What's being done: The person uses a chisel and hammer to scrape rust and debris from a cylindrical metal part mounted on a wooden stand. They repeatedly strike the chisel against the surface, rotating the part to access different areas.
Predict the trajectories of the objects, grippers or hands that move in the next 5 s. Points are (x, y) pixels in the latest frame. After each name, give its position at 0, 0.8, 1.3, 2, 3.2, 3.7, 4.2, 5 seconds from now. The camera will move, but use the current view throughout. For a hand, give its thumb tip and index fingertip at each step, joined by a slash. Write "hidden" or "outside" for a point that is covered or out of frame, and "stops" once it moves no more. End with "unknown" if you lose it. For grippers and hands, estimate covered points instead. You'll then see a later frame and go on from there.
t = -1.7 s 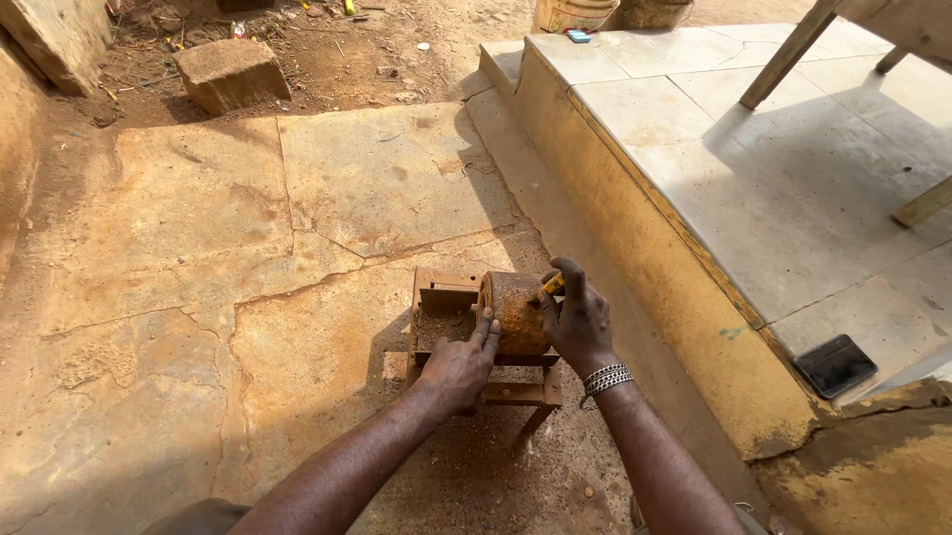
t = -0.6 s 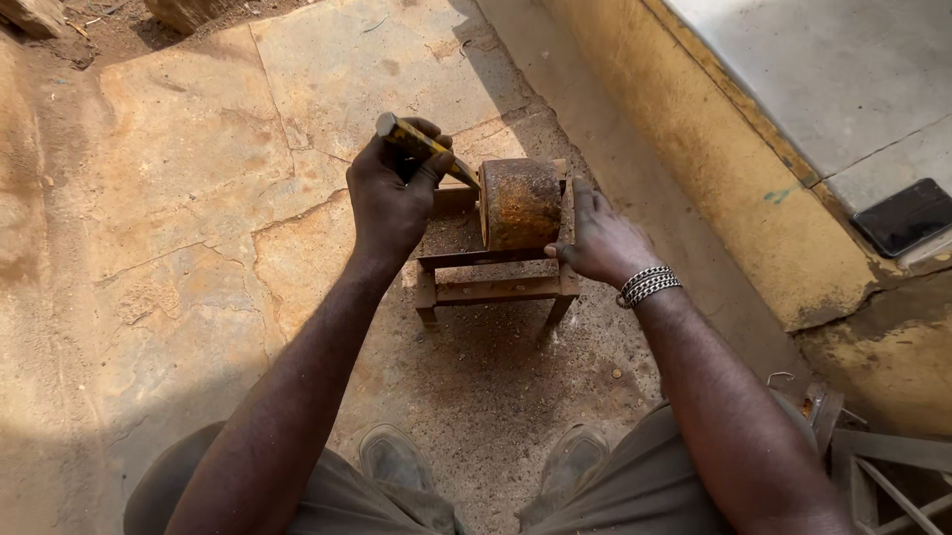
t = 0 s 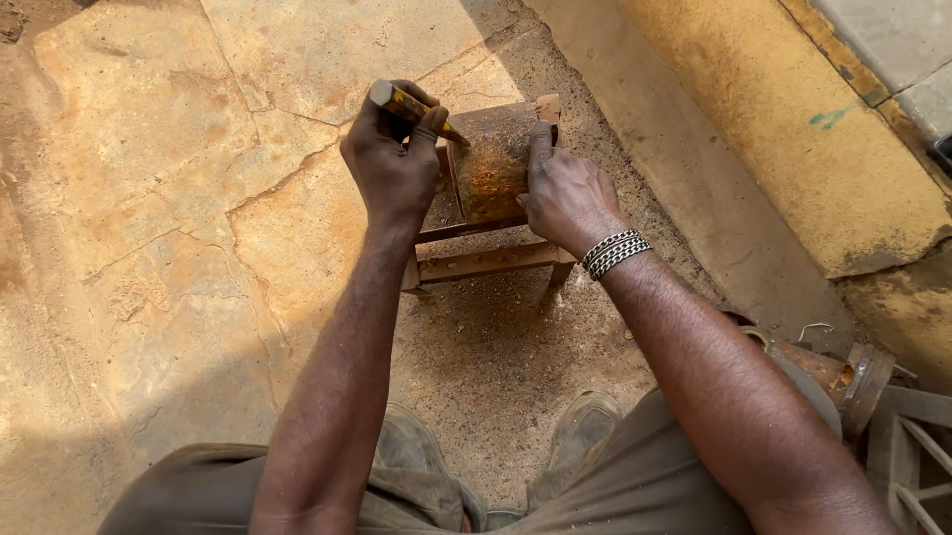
yellow metal chisel: (419, 116) (416, 127) (413, 131) (430, 110) (412, 88) (409, 74) (422, 86) (442, 90)
left hand: (442, 106)/(429, 97) (443, 122)/(430, 113) (442, 126)/(433, 120) (464, 118)/(437, 113) (437, 90)/(421, 70) (433, 68)/(415, 48) (440, 88)/(424, 59) (462, 102)/(451, 84)

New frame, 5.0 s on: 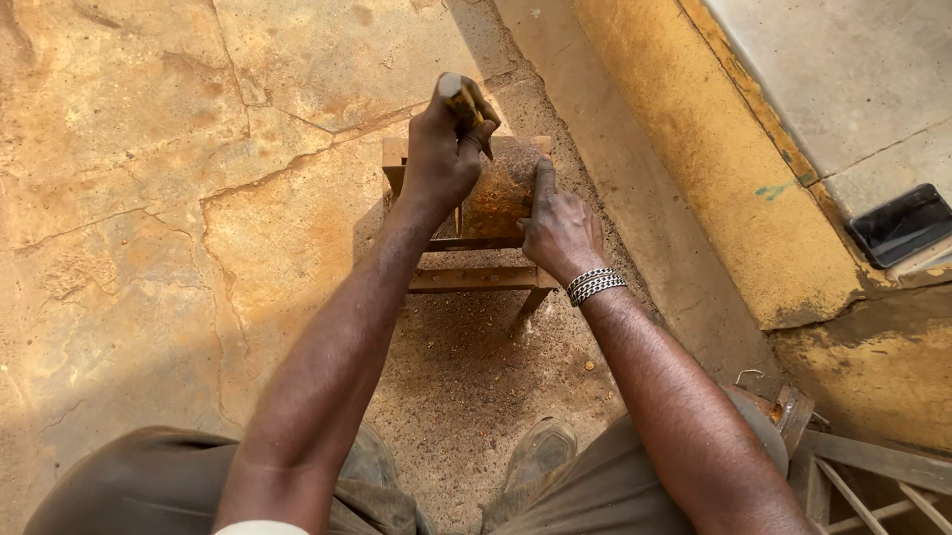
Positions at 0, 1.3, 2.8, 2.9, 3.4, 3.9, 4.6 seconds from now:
yellow metal chisel: (469, 113) (448, 139) (488, 127) (493, 112) (483, 102) (482, 114) (458, 135)
left hand: (484, 126)/(477, 108) (470, 154)/(463, 135) (510, 145)/(508, 123) (509, 137)/(503, 121) (506, 103)/(497, 88) (510, 133)/(503, 112) (478, 136)/(476, 125)
right hand: (516, 223)/(547, 150) (533, 225)/(549, 152) stops

